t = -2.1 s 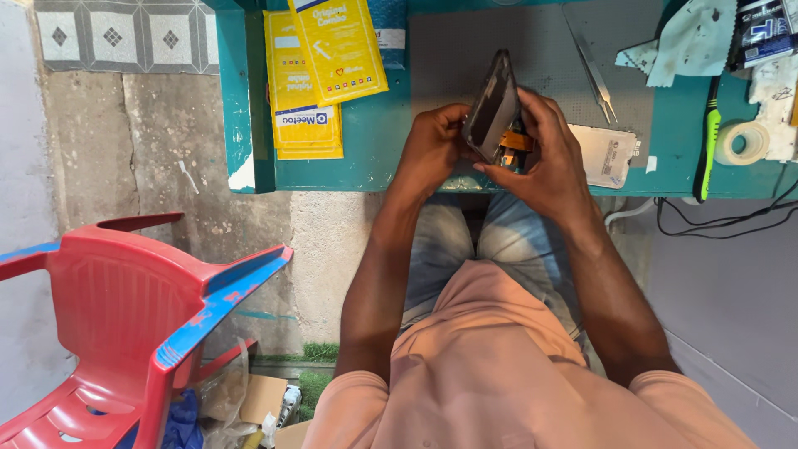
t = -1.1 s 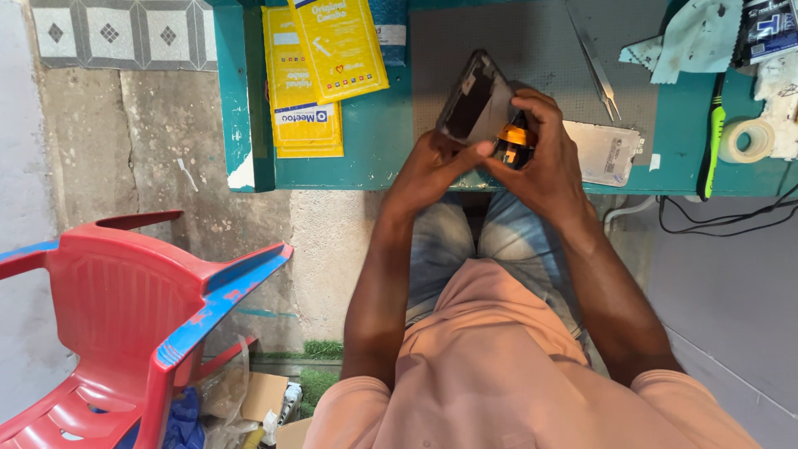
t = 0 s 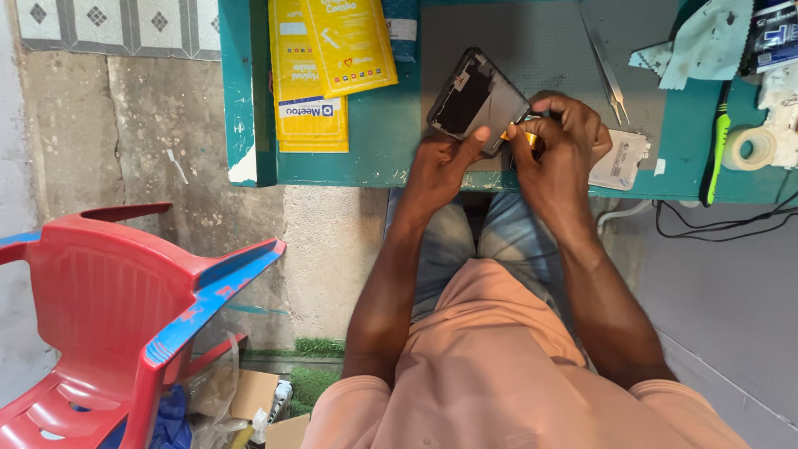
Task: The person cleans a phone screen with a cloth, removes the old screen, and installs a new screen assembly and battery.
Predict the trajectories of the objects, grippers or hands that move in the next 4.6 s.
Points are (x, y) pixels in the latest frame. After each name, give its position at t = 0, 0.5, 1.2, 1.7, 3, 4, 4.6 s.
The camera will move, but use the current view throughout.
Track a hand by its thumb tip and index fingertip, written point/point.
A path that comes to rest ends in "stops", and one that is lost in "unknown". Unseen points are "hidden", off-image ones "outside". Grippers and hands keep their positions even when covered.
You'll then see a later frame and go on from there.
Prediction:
black phone chassis with circuit board and battery: (478, 101) (477, 103) (474, 104) (474, 102) (470, 89) (466, 83) (540, 97)
phone screen with silver back and orange flex cable: (616, 158) (616, 158) (598, 152) (593, 158) (559, 132) (484, 96) (541, 98)
left hand: (482, 132)/(485, 141) (483, 133)/(485, 145) (477, 132)/(484, 141) (476, 129)/(484, 136) (464, 119)/(477, 139) (478, 128)/(483, 146) (518, 186)/(515, 110)
right hand: (506, 132)/(516, 132) (525, 139)/(532, 132) (595, 196)/(661, 136) (597, 200)/(657, 144) (518, 185)/(575, 96) (503, 161)/(532, 56) (547, 161)/(556, 65)

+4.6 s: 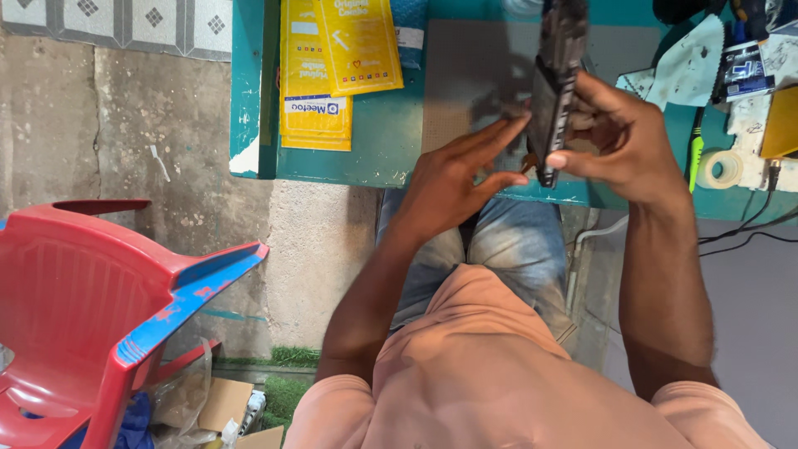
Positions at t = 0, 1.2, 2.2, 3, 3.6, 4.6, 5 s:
black phone chassis with circuit board and battery: (547, 100) (579, 99) (499, 107) (500, 98) (476, 100) (472, 102) (453, 105)
phone screen with silver back and orange flex cable: (569, 81) (605, 87) (540, 91) (509, 95) (484, 84) (481, 81) (469, 87)
left hand: (524, 184)/(523, 112) (504, 174)/(499, 129) (514, 160)/(511, 94) (517, 125)/(511, 88) (475, 92)/(485, 72) (458, 88)/(491, 75) (463, 107)/(479, 68)
right hand: (553, 158)/(562, 72) (565, 151)/(572, 90) (541, 167)/(542, 75) (533, 156)/(522, 94) (547, 140)/(538, 110) (513, 145)/(505, 141) (514, 168)/(515, 133)

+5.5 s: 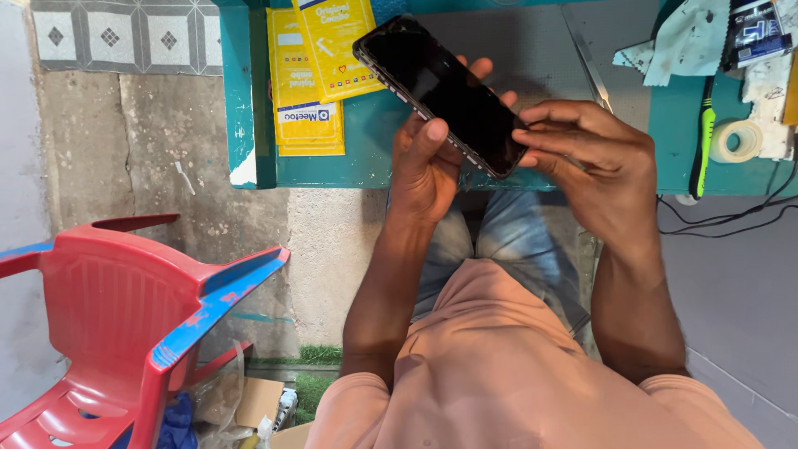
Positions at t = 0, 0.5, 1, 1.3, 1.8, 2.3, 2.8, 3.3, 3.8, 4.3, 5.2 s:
black phone chassis with circuit board and battery: (426, 117) (445, 113) (449, 131) (469, 136) (467, 139) (454, 133) (464, 158) (488, 145) (481, 150) (481, 145) (474, 144)
phone screen with silver back and orange flex cable: (443, 95) (464, 98) (460, 114) (482, 131) (494, 139) (483, 143) (472, 155) hidden hidden hidden hidden
left hand: (439, 125)/(459, 71) (465, 139)/(485, 89) (484, 159)/(468, 94) (522, 189)/(487, 100) (520, 179)/(503, 114) (491, 195)/(497, 180) (481, 181)/(493, 148) (461, 157)/(465, 118) (464, 154)/(467, 126) (476, 153)/(477, 135) (481, 144)/(485, 131)
right hand: (521, 157)/(521, 129) (523, 166)/(527, 160) (515, 212)/(517, 163) (482, 181)/(508, 142) (484, 175)/(494, 165) (455, 188)/(472, 166) (519, 172)/(520, 158) (511, 172)/(521, 164) (502, 202)/(511, 171) (490, 199)/(499, 161) (488, 160)/(488, 133)

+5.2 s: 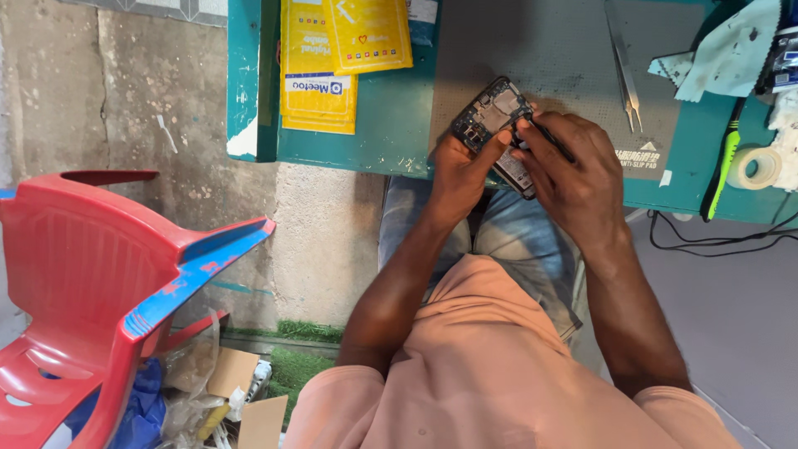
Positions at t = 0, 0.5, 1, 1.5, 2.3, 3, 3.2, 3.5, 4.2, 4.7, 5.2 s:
black phone chassis with circuit board and battery: (501, 135) (500, 136) (510, 140) (519, 143) (520, 132) (511, 127) (519, 118) (523, 114) stops
left hand: (507, 135)/(513, 122) (508, 133)/(514, 119) (516, 138)/(519, 126) (517, 139)/(501, 107) (530, 156)/(501, 101) (517, 136)/(489, 86) (524, 151)/(500, 86) (525, 162)/(499, 83) (520, 140)/(510, 97) (515, 136)/(504, 92) (502, 131)/(502, 95)
right hand: (515, 154)/(523, 126) (515, 154)/(535, 124) (529, 139)/(540, 116) (530, 130)/(539, 124) (536, 119)/(542, 116) (549, 160)/(540, 138) (550, 157)/(545, 130) (551, 153)/(549, 126) (554, 153)/(562, 119) (566, 153)/(570, 125) (535, 181)/(566, 125)

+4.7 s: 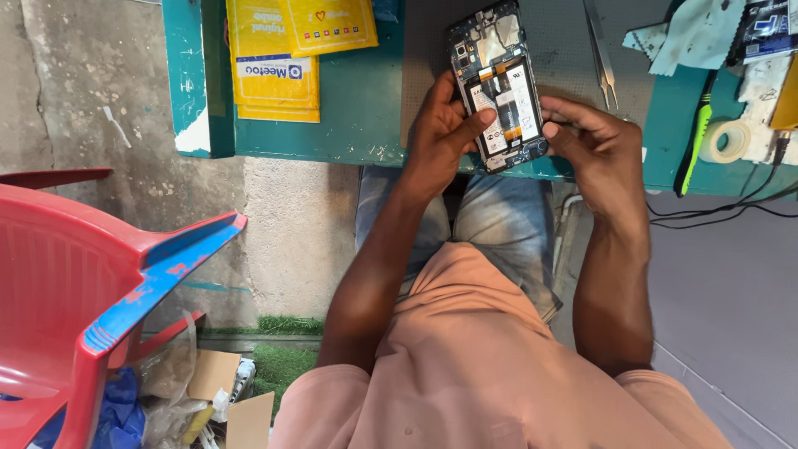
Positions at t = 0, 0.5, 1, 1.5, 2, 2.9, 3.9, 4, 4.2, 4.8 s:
black phone chassis with circuit board and battery: (497, 87) (498, 83) (503, 86) (503, 91) (547, 105) (473, 91) (470, 79) stops
phone screen with silver back and orange flex cable: hidden hidden hidden hidden (526, 97) (481, 82) (485, 68) stops
left hand: (491, 112)/(478, 65) (477, 107)/(476, 68) (495, 130)/(487, 76) (508, 136)/(492, 71) (494, 123)/(492, 69) (465, 123)/(495, 28) (480, 90)/(479, 21) (483, 89)/(481, 22) (484, 89)/(484, 24) (489, 90)/(485, 40)
right hand: (543, 128)/(547, 98) (512, 158)/(542, 97) (495, 170)/(529, 96) (511, 178)/(522, 107) (558, 183)/(529, 130) (563, 124)/(560, 99) (531, 148)/(537, 137) (531, 148)/(538, 137) (530, 147)/(538, 140) (548, 135)/(558, 132)

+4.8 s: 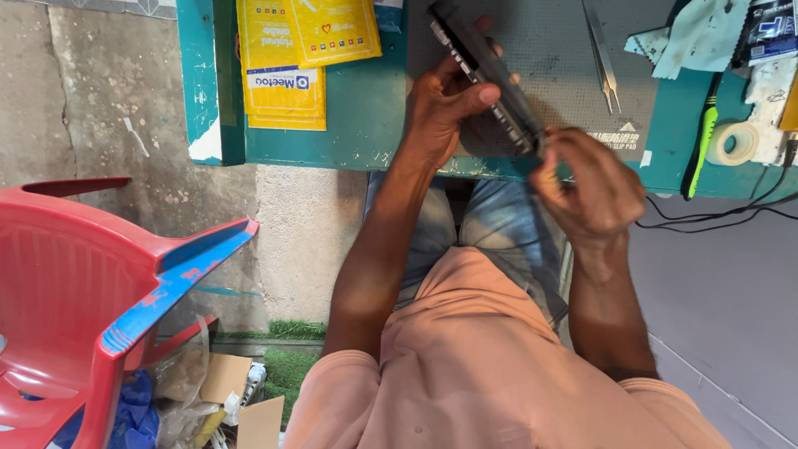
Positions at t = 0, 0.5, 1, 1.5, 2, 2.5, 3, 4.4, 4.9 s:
phone screen with silver back and orange flex cable: (493, 72) (495, 67) (520, 61) (530, 61) (535, 61) (529, 59) (501, 78) (496, 77) (501, 81)
left hand: (493, 96)/(489, 48) (492, 93)/(484, 31) (500, 103)/(495, 57) (496, 100)/(493, 57) (503, 97)/(497, 55) (497, 100)/(489, 54) (493, 105)/(485, 34) (503, 104)/(487, 29) (508, 112)/(487, 32)
right hand: (551, 139)/(561, 136) (550, 145)/(552, 133) (569, 116)/(554, 101) (586, 100)/(557, 95) (572, 122)/(578, 94) (561, 118)/(577, 101) (535, 137)/(546, 124) (533, 150)/(537, 131) (540, 140)/(550, 134)

